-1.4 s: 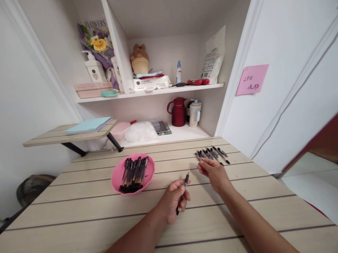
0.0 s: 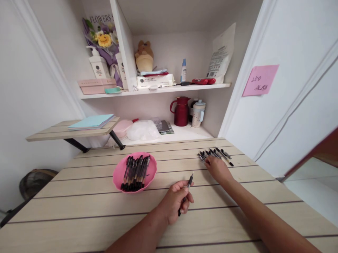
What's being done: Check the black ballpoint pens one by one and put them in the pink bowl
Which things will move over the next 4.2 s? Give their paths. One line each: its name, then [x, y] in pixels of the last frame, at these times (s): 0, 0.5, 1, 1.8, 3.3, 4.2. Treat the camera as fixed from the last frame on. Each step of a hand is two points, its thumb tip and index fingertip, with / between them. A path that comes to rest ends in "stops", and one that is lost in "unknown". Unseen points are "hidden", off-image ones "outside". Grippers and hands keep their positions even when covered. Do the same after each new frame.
black ballpoint pen: [186, 193] [186, 193] [182, 190] [177, 181] [201, 161] [200, 159]
left hand: [190, 188]/[193, 185] [190, 188]/[193, 185] [185, 183]/[187, 181] [174, 175]/[175, 173] [178, 177]/[180, 176] [138, 170]/[136, 172]
right hand: [208, 164]/[207, 165] [205, 163]/[205, 161] [197, 173]/[200, 180] [187, 199]/[189, 203] [204, 170]/[205, 169] [208, 175]/[205, 171]

